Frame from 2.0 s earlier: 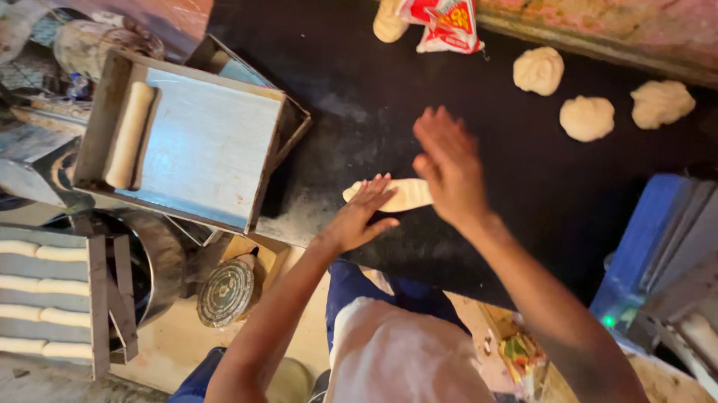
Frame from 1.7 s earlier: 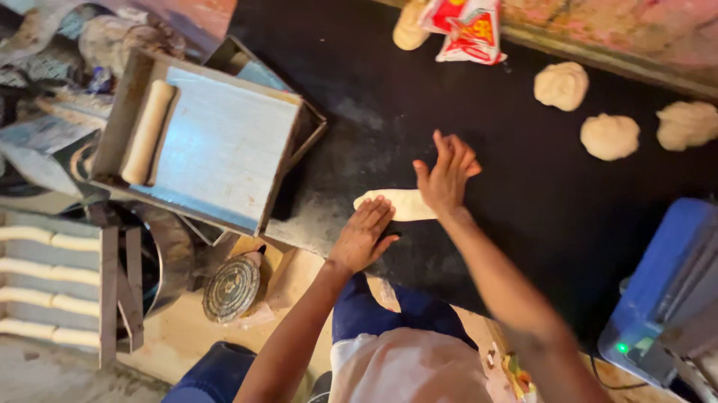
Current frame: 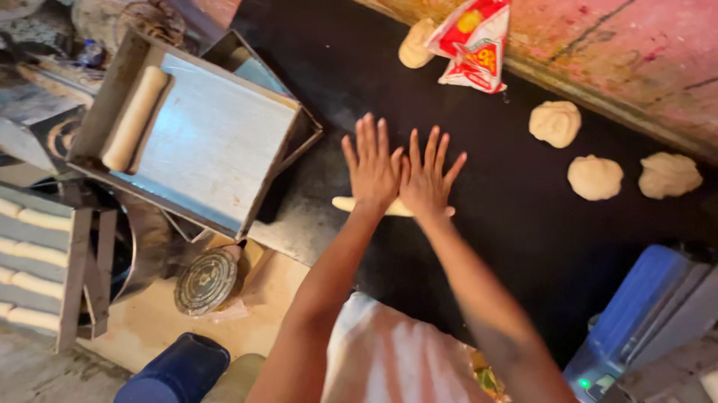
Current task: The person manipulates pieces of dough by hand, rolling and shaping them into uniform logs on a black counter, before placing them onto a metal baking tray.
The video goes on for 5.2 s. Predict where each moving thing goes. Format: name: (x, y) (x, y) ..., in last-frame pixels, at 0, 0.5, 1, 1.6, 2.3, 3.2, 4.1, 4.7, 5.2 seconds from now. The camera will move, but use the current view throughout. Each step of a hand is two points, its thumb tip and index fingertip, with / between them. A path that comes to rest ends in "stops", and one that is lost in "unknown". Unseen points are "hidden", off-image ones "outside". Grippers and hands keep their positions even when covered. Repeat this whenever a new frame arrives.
pale dough piece: (394, 207) (393, 215) (396, 214) (393, 210) hidden (382, 217) (395, 210) stops
left hand: (399, 151)/(378, 121) (339, 190)/(332, 160) (390, 232)/(379, 203) (386, 224)/(390, 191) (409, 175)/(410, 142) (294, 257)/(273, 231) (411, 184)/(404, 148) (402, 197)/(403, 176) (390, 240)/(395, 211)
right hand: (405, 161)/(417, 134) (449, 191)/(454, 173) (408, 222)/(409, 213) (405, 220)/(413, 208) (395, 186)/(422, 149) (413, 178)/(463, 131) (399, 175)/(416, 140) (393, 185)/(407, 161) (377, 257)/(401, 216)

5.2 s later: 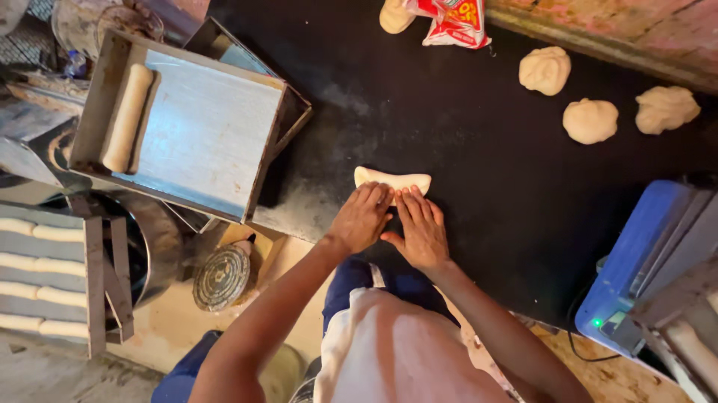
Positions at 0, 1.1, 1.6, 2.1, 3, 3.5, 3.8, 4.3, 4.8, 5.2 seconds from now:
pale dough piece: (393, 186) (387, 197) (382, 172) (386, 182) (381, 191) (388, 152) (387, 192) (389, 163) (391, 155) (372, 175)
left hand: (391, 218)/(392, 189) (393, 245)/(390, 201) (400, 223)/(396, 165) (388, 216)/(376, 180) (390, 196)/(387, 161) (405, 126)/(409, 88) (389, 210)/(394, 177) (386, 177)/(389, 144) (400, 161)/(404, 148) (363, 182)/(342, 147)
right hand: (380, 236)/(399, 193) (361, 242)/(399, 200) (385, 164)/(418, 122) (395, 143)/(425, 102) (369, 222)/(407, 173) (380, 142)/(422, 105) (360, 247)/(399, 196) (366, 212)/(403, 157) (366, 170)/(382, 116) (351, 187)/(377, 146)

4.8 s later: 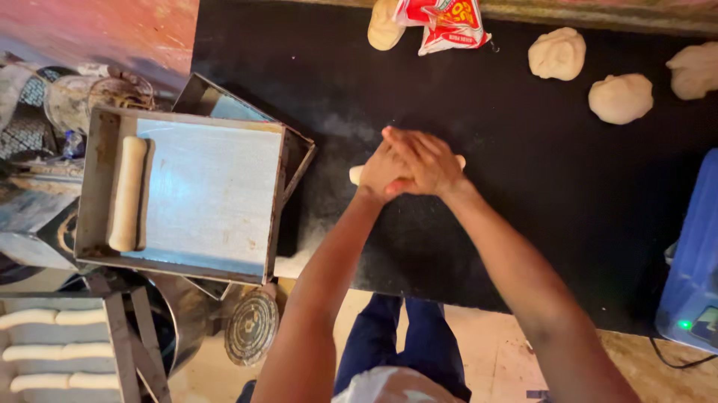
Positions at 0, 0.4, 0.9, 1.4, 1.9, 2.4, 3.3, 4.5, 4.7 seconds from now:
pale dough piece: (406, 169) (391, 196) (394, 178) (405, 252) (408, 167) (407, 202) (399, 160) (385, 164) (391, 191)
left hand: (416, 172)/(417, 158) (382, 205)/(352, 172) (374, 183)/(342, 173) (383, 253)/(353, 226) (423, 155)/(387, 107) (433, 255)/(394, 195) (423, 169)/(373, 115) (395, 166)/(348, 123) (405, 247)/(371, 185)
right hand: (383, 192)/(389, 130) (371, 214)/(391, 165) (393, 182)/(400, 157) (431, 248)/(442, 223) (399, 151)/(401, 117) (402, 221)/(402, 189) (396, 143)/(382, 112) (377, 144)/(364, 117) (399, 214)/(385, 183)

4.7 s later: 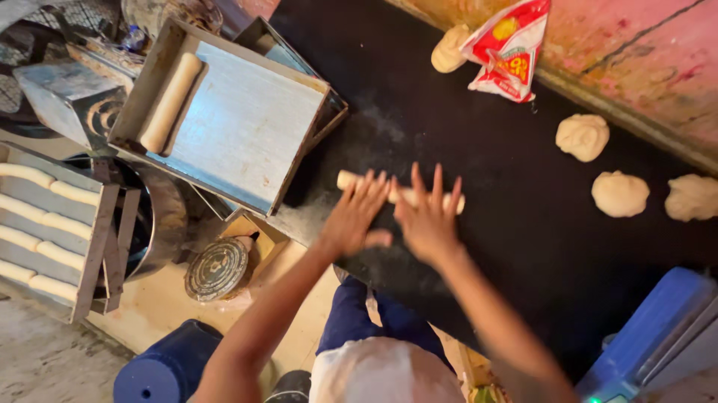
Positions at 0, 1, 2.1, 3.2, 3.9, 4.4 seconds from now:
pale dough piece: (401, 194) (403, 205) (191, 127) stops
pale dough piece: (450, 49) (450, 49) (450, 49) (429, 50) (384, 180) (369, 202)
left hand: (393, 243)/(386, 182) (355, 206)/(339, 180) (176, 179)/(159, 171) (431, 44)/(424, 35) (351, 210)/(354, 193) (351, 191)/(369, 171)
right hand: (399, 216)/(397, 186) (468, 240)/(483, 219) (218, 96)/(198, 91) (436, 194)/(456, 181) (398, 177)/(417, 160) (396, 178)/(398, 172)

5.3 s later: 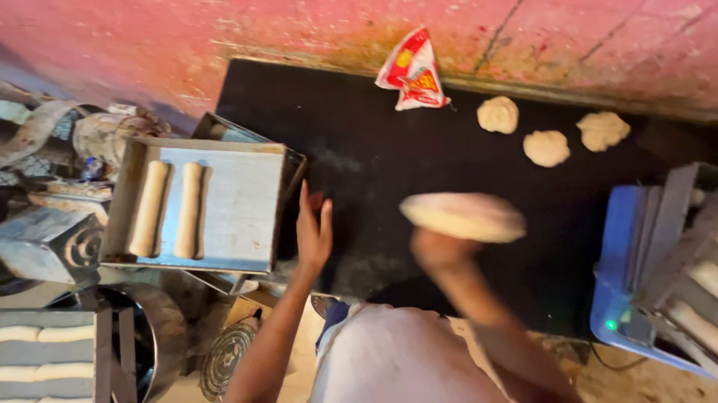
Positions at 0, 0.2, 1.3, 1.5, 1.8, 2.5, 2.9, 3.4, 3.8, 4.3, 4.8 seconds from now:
pale dough piece: (462, 217) (384, 213) (407, 177) (393, 218) (397, 210) (410, 203) (408, 219) (409, 198) (410, 198) (409, 202) (406, 193)
left hand: (330, 203)/(303, 179) (334, 235)/(313, 209) (332, 239)/(318, 216) (330, 239)/(317, 217) (340, 198)/(328, 180) (411, 174)/(403, 151) (410, 265)/(404, 220) (420, 250)/(399, 185) (398, 170)/(381, 143) (402, 186)/(385, 164) (397, 164)/(383, 141)
right hand: (407, 225)/(404, 210) (389, 227)/(384, 216) (404, 180)/(418, 181) (377, 242)/(381, 216) (394, 149)/(410, 120) (414, 162)/(421, 141) (408, 253)/(411, 219) (403, 224)/(408, 188) (412, 160)/(417, 141) (409, 184)/(416, 160) (399, 166)/(409, 140)

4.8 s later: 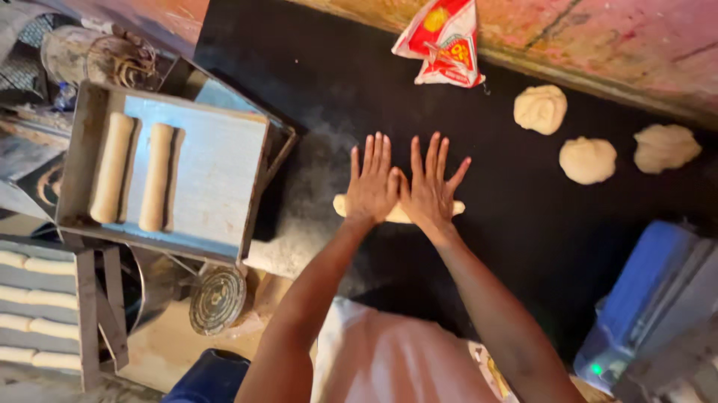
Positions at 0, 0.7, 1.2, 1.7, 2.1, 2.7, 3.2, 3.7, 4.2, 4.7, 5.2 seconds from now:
pale dough piece: (399, 208) (399, 236) (386, 238) (392, 231) (398, 225) (396, 241) (389, 228) (385, 241) (383, 239) (365, 256) (387, 220)
left hand: (398, 166)/(386, 134) (345, 211)/(339, 191) (376, 254)/(385, 212) (410, 193)/(411, 158) (396, 178)/(397, 145) (392, 203)/(405, 165) (409, 203)/(407, 162) (375, 271)/(386, 245) (380, 271)/(384, 244) (364, 271)/(375, 241) (400, 264)/(403, 191)
right hand: (400, 168)/(418, 136) (449, 235)/(458, 220) (401, 243)/(400, 231) (392, 204)/(421, 166) (437, 168)/(457, 143) (416, 188)/(429, 161) (402, 184)/(419, 159) (370, 287)/(395, 246) (369, 285)/(391, 254) (345, 290)/(384, 248) (370, 241)/(410, 197)

